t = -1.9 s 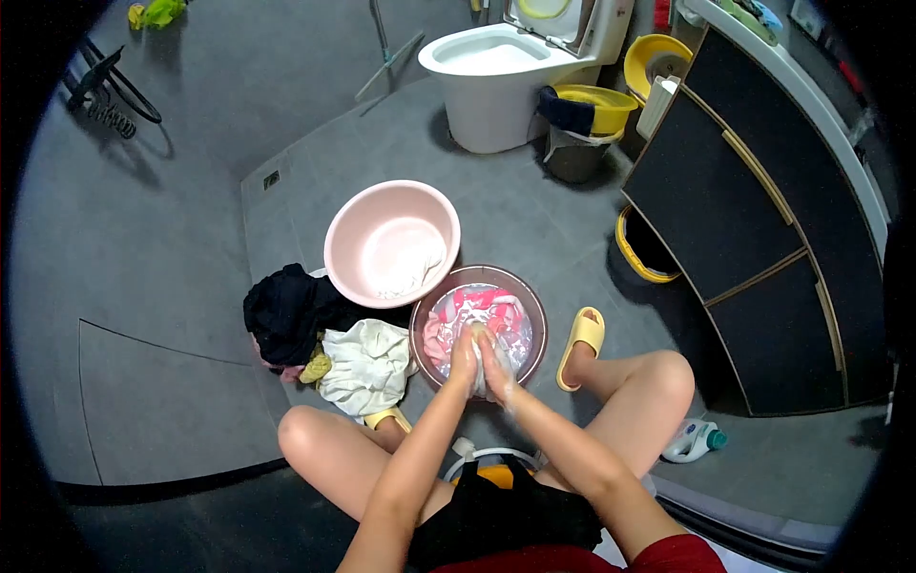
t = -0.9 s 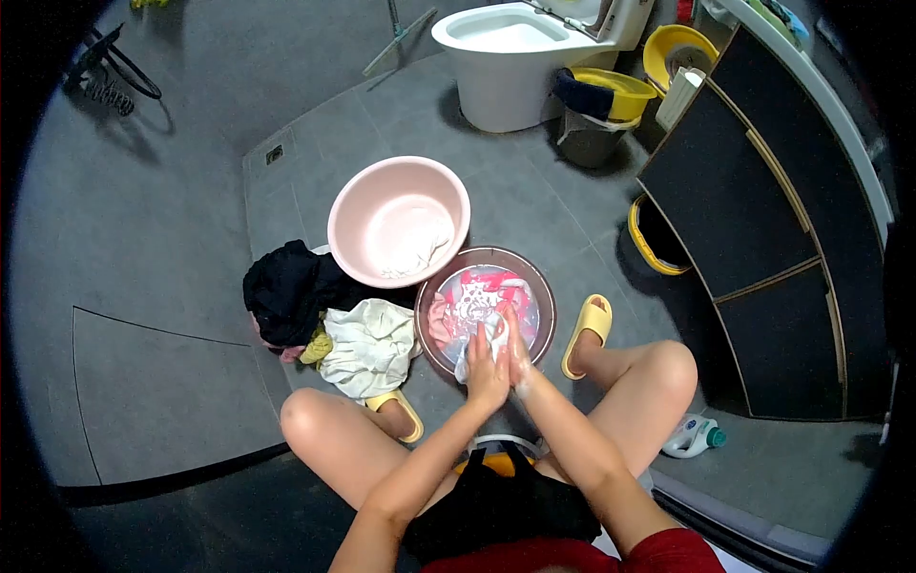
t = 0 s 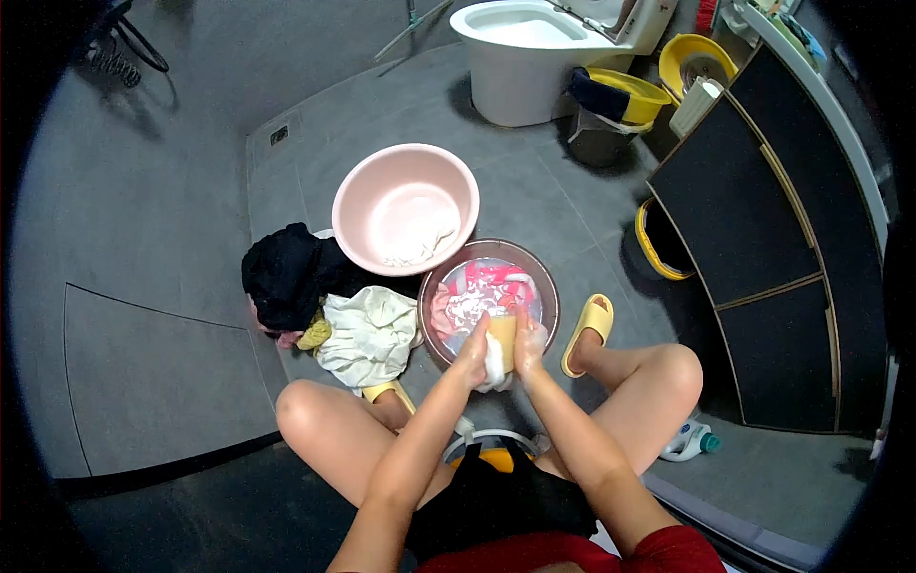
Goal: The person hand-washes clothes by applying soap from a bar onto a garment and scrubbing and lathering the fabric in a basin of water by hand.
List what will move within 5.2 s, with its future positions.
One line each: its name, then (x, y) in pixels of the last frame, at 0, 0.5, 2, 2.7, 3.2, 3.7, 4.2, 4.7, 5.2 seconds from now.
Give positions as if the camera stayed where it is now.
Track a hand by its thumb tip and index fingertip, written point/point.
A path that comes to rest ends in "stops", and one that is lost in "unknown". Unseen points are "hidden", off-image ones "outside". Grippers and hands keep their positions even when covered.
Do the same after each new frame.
yellow soap bar: (501, 341) (508, 313) hidden hidden (496, 333) (436, 331) (373, 347) (381, 352) (381, 352)
wet white garment: (490, 362) (482, 354) (482, 340) (494, 335) (472, 355) (471, 351) (466, 346) (495, 343) (484, 347)
left hand: (484, 315)/(508, 319) (519, 354)/(507, 324) (504, 331)/(495, 312) (491, 323)/(495, 313) (455, 326)/(443, 310) (430, 333)/(435, 325) (404, 336)/(390, 335) (484, 328)/(478, 313) (516, 336)/(507, 348)
right hand: (519, 308)/(500, 316) (523, 307)/(491, 313) (504, 324)/(484, 321) (510, 320)/(495, 314) (519, 303)/(489, 308) (491, 319)/(477, 318) (485, 335)/(481, 328) (520, 311)/(505, 314) (508, 328)/(493, 333)

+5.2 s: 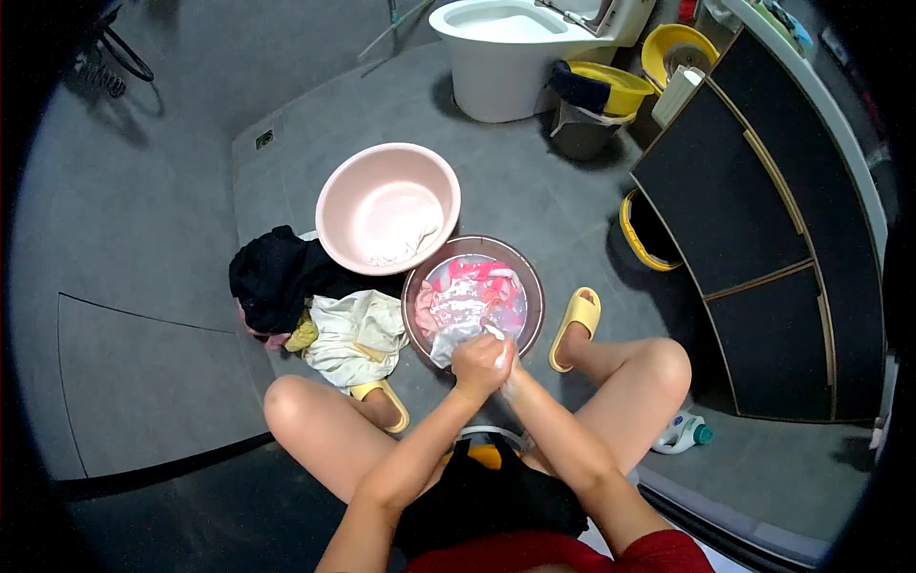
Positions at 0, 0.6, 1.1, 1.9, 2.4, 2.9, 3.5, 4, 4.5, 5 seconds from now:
wet white garment: (464, 344) (473, 337) (452, 343) (477, 334) (451, 344) (465, 352) (467, 333) (470, 365) (455, 353) (477, 333)
left hand: (495, 331)/(486, 344) (460, 312)/(456, 305) (503, 339)/(494, 347) (476, 332)/(471, 311) (491, 330)/(483, 341) (446, 303)/(451, 314) (430, 307)/(429, 312) (474, 321)/(466, 337) (434, 293)/(442, 306) (454, 326)/(451, 310)
right hand: (488, 324)/(473, 329) (507, 304)/(496, 311) (486, 327)/(474, 327) (497, 306)/(486, 313) (489, 325)/(479, 328) (472, 319)/(460, 330) (508, 305)/(492, 306) (470, 324)/(458, 332) (453, 349)/(450, 344) (504, 305)/(486, 304)

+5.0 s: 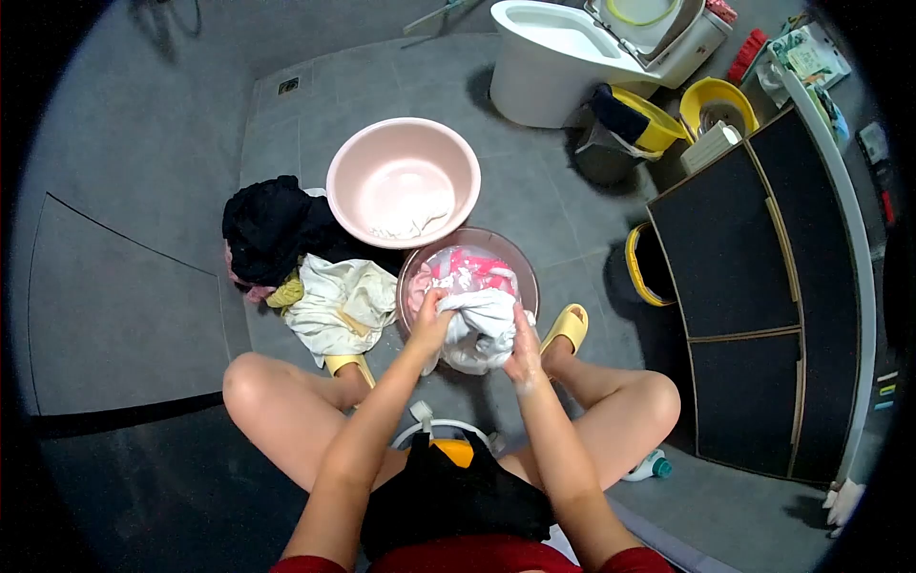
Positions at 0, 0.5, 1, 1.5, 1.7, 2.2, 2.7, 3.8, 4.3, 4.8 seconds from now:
wet white garment: (479, 327) (456, 330) (468, 334) (468, 361) (435, 340) (455, 328) (461, 328) (448, 322) (466, 347) (480, 328)
left hand: (457, 315)/(457, 298) (497, 331)/(488, 337) (461, 298)/(462, 298) (476, 311)/(467, 323) (494, 327)/(488, 336) (481, 325)/(468, 319) (402, 293)/(403, 296) (498, 329)/(486, 339) (461, 290)/(457, 305) (485, 316)/(478, 308)
right hand: (514, 304)/(495, 300) (492, 318)/(473, 320) (483, 315)/(467, 316) (471, 326)/(462, 332) (478, 330)/(467, 332) (495, 306)/(488, 303) (535, 318)/(530, 312) (490, 316)/(474, 320) (485, 314)/(458, 321) (504, 306)/(487, 311)

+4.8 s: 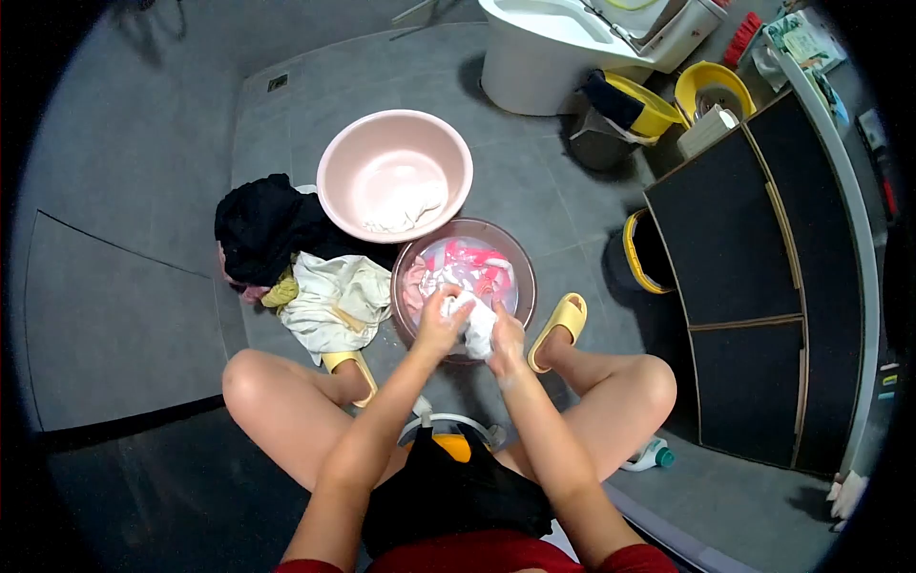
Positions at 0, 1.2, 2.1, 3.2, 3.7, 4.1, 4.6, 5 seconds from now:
wet white garment: (474, 322) (455, 328) (442, 328) (470, 327) (441, 325) (437, 337) (440, 328) (458, 343)
left hand: (478, 310)/(471, 301) (484, 310)/(476, 321) (500, 330)/(487, 339) (477, 303)/(469, 304) (505, 330)/(493, 339) (480, 310)/(472, 322) (505, 335)/(490, 346) (467, 301)/(455, 311)
right hand: (498, 298)/(481, 303) (484, 305)/(467, 307) (492, 306)/(475, 313) (490, 300)/(476, 306) (484, 321)/(471, 320) (471, 319)/(460, 323) (486, 322)/(470, 321) (475, 309)/(461, 320)

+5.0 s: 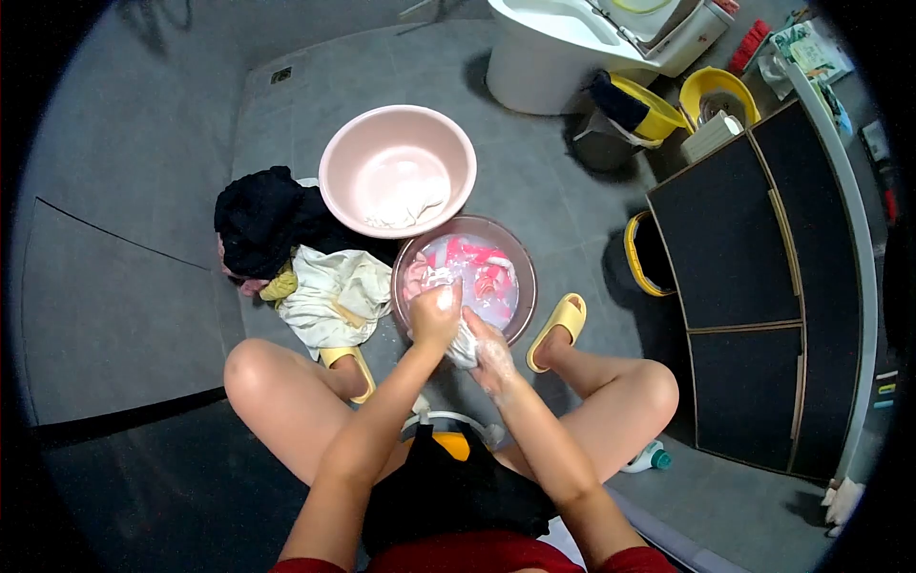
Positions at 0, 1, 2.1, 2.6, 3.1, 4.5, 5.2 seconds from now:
wet white garment: (461, 341) (479, 318) (455, 315) (452, 314) (473, 326) (471, 319) (474, 315)
left hand: (471, 298)/(459, 308) (482, 301)/(476, 298) (464, 302)/(462, 290) (403, 271)/(398, 275) (445, 314)/(435, 295) (507, 330)/(501, 307) (478, 306)/(469, 272)
right hand: (479, 307)/(464, 318) (506, 291)/(490, 294) (474, 309)/(465, 311) (497, 322)/(486, 310) (510, 306)/(499, 301) (492, 307)/(480, 305) (517, 283)/(489, 280)

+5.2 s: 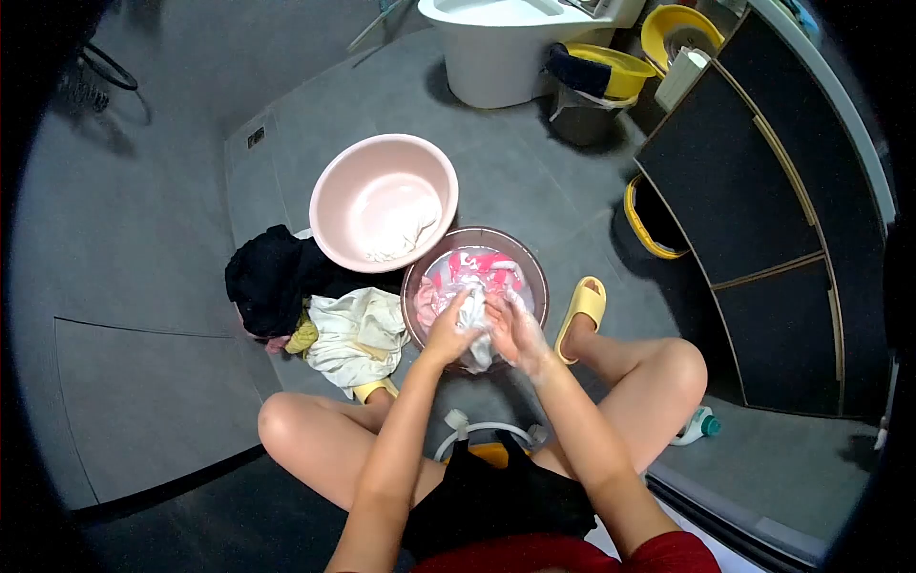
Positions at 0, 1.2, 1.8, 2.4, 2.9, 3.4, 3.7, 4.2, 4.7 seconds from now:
wet white garment: (475, 331) (463, 321) (481, 307) (472, 329) (467, 328) (466, 328) (473, 340) (451, 341) (456, 328)
left hand: (478, 320)/(463, 289) (491, 341)/(484, 338) (461, 314)/(464, 315) (485, 327)/(479, 340) (445, 311)/(449, 300) (431, 307)/(433, 291) (509, 351)/(498, 344) (464, 315)/(461, 317) (430, 304)/(430, 295)
right hand: (509, 290)/(483, 293) (487, 313)/(463, 317) (502, 298)/(491, 295) (493, 329)/(479, 327) (489, 328)/(499, 318) (509, 297)/(493, 294) (495, 313)/(467, 322) (476, 321)/(464, 330) (483, 314)/(477, 308)

